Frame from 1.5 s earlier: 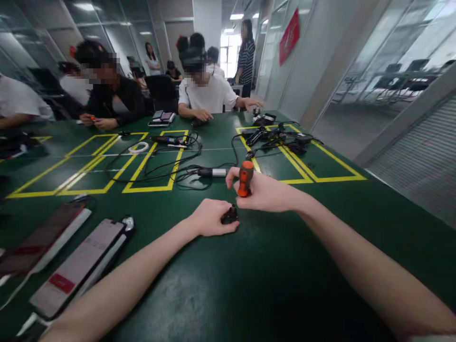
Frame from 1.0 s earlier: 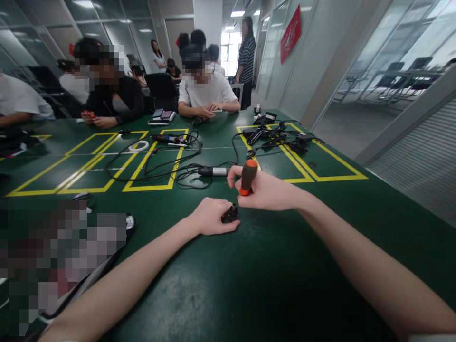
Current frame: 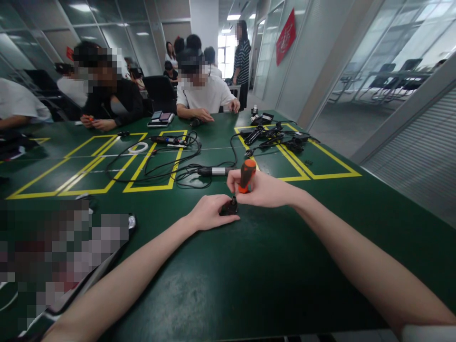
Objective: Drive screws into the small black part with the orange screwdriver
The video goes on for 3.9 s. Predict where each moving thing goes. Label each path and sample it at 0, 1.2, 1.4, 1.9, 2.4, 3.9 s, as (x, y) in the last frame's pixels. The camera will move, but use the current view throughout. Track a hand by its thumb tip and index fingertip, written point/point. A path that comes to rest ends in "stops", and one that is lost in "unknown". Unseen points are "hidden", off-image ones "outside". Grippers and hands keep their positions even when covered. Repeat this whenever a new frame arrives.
orange and gray screwdriver: (245, 182) (247, 210) (244, 212) (244, 210) (242, 209) (271, 184)
small black part: (229, 207) (224, 214) (223, 216) (224, 217) (227, 217) (224, 209)
left hand: (239, 219)/(225, 213) (234, 204)/(220, 221) (233, 206)/(217, 223) (234, 211)/(222, 222) (238, 217)/(230, 221) (224, 207)/(228, 215)
right hand: (238, 201)/(233, 193) (233, 219)/(241, 210) (232, 221)/(239, 214) (237, 220)/(240, 215) (233, 217)/(242, 217) (264, 184)/(265, 184)

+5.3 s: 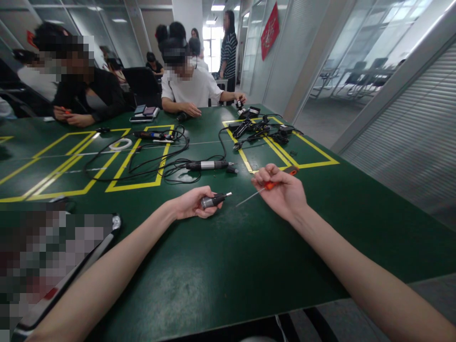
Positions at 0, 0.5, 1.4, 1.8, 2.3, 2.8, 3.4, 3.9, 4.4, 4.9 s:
orange and gray screwdriver: (274, 183) (242, 204) (245, 201) (262, 197) (257, 198) (227, 213) (244, 165) (220, 163) (217, 161) (215, 166)
small black part: (214, 200) (219, 208) (213, 186) (213, 191) (214, 192) (214, 193) stops
left hand: (217, 195)/(218, 207) (229, 199)/(222, 215) (220, 190)/(213, 184) (218, 204)/(215, 189) (218, 203)/(214, 193) (218, 206)/(212, 193) (218, 208)/(215, 193) (221, 210)/(208, 197) (217, 207)/(211, 197) (214, 195)/(217, 195)
right hand: (268, 179)/(272, 174) (224, 208)/(226, 204) (239, 204)/(236, 201) (248, 206)/(252, 205) (244, 205)/(248, 205) (219, 218)/(220, 217) (229, 153)/(236, 166) (202, 158)/(217, 165) (201, 168)/(213, 169) (209, 183)/(215, 182)

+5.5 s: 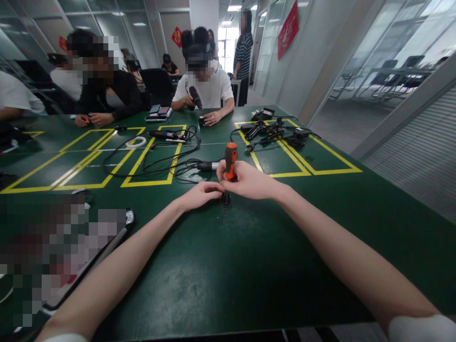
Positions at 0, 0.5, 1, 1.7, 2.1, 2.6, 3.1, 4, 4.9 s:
left hand: (222, 196)/(227, 196) (223, 195)/(227, 196) (223, 196)/(227, 196) (223, 195)/(227, 197) (223, 196)/(227, 196) (223, 196)/(228, 197) (223, 196)/(228, 196) (223, 198)/(227, 196) (224, 211)/(222, 201)

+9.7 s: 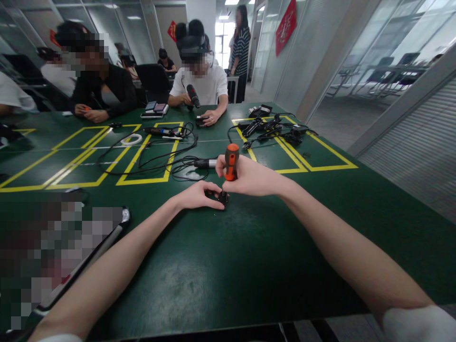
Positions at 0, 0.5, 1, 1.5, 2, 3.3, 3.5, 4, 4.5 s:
orange and gray screwdriver: (231, 169) (231, 168) (231, 168) (230, 171) (229, 169) (227, 178) (225, 175) (224, 171) (222, 172)
right hand: (224, 188)/(223, 180) (224, 188)/(222, 177) (224, 188)/(222, 177) (219, 190)/(218, 178) (221, 190)/(224, 185) (225, 200)/(221, 194) (223, 197)/(221, 192) (221, 195)/(217, 184) (219, 195)/(218, 191)

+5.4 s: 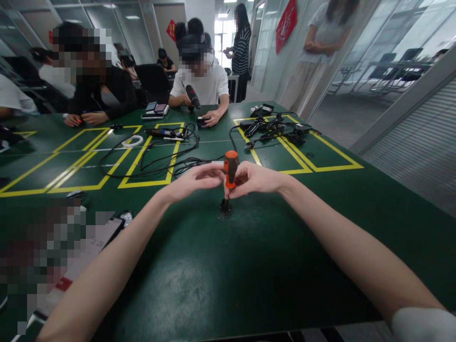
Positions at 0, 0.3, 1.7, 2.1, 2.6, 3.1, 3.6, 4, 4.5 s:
small black part: (225, 206) (225, 207) (228, 208) (228, 209) (229, 212) (230, 212) (230, 212) (229, 211) (234, 212)
left hand: (222, 186)/(230, 174) (234, 166)/(244, 146) (250, 167)/(233, 166) (246, 161)/(238, 177) (237, 178)/(253, 166) (235, 182)/(254, 170) (233, 182)/(256, 171) (240, 179)/(258, 168) (233, 180)/(257, 169)
right hand: (228, 201)/(224, 198) (230, 202)/(225, 199) (224, 219)/(220, 208) (224, 221)/(220, 209) (224, 220)/(224, 213) stops

